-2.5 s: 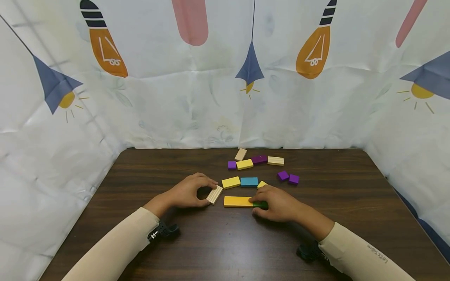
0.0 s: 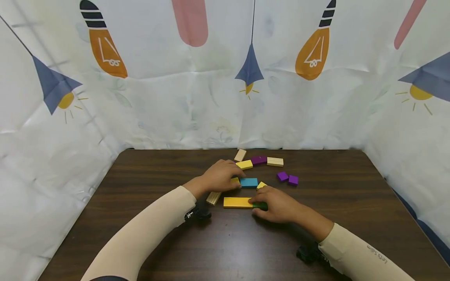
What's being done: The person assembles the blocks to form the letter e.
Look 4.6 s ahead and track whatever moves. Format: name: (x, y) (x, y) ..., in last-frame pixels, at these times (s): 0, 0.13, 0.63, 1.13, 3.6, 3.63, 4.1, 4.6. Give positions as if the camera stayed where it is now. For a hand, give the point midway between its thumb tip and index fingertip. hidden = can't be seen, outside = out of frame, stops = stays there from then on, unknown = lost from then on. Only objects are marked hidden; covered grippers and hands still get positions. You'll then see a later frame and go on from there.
left hand: (233, 184) (235, 185) (235, 184) (248, 188) (216, 186) (215, 187) (207, 198) (208, 194)

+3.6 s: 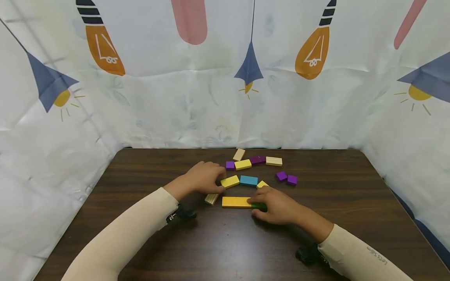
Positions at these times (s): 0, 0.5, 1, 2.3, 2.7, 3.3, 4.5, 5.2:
plain natural wood block: (239, 155) (239, 155) (239, 155) (239, 154) (234, 155) (225, 158) (217, 166) (211, 187)
left hand: (213, 187) (205, 197) (206, 194) (227, 164) (220, 162) (208, 166) (207, 168) (201, 189)

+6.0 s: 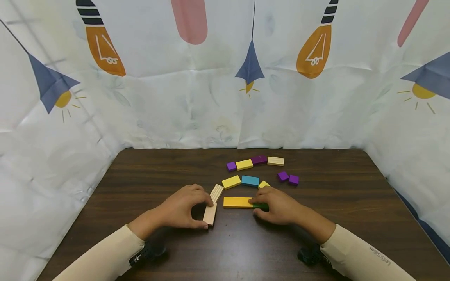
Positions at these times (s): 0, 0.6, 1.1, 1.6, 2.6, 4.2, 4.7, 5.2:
left hand: (200, 219) (199, 221) (199, 220) (198, 218) (207, 187) unknown

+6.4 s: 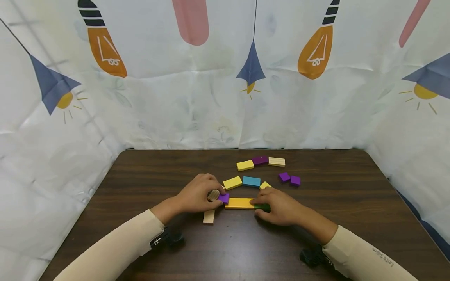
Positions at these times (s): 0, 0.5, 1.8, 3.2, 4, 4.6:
left hand: (213, 201) (209, 205) (209, 206) (204, 194) (196, 216) (196, 215)

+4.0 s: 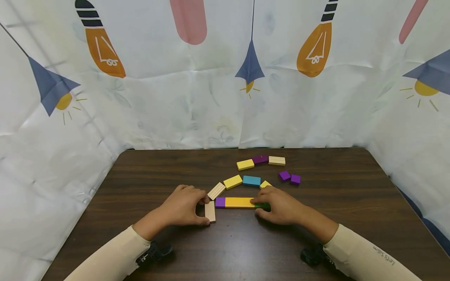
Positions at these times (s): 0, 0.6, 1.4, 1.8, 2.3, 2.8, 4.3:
yellow rectangular block: (245, 165) (245, 165) (245, 165) (245, 165) (245, 165) hidden (232, 167)
left hand: (196, 216) (196, 215) (219, 204) (222, 187) (230, 174) unknown

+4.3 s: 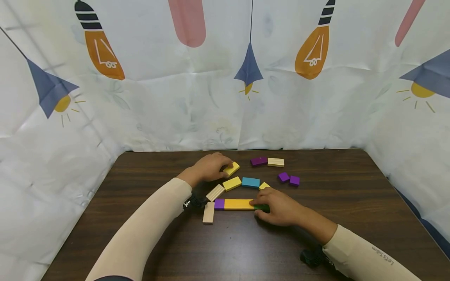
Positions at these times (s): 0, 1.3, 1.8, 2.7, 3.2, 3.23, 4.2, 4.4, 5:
yellow rectangular block: (231, 169) (217, 168) (215, 188) (215, 211) (215, 224) (215, 225) (212, 238) stops
left hand: (220, 172) (206, 172) (202, 192) (202, 218) (201, 232) (201, 233) (199, 247) (198, 246) (199, 243)

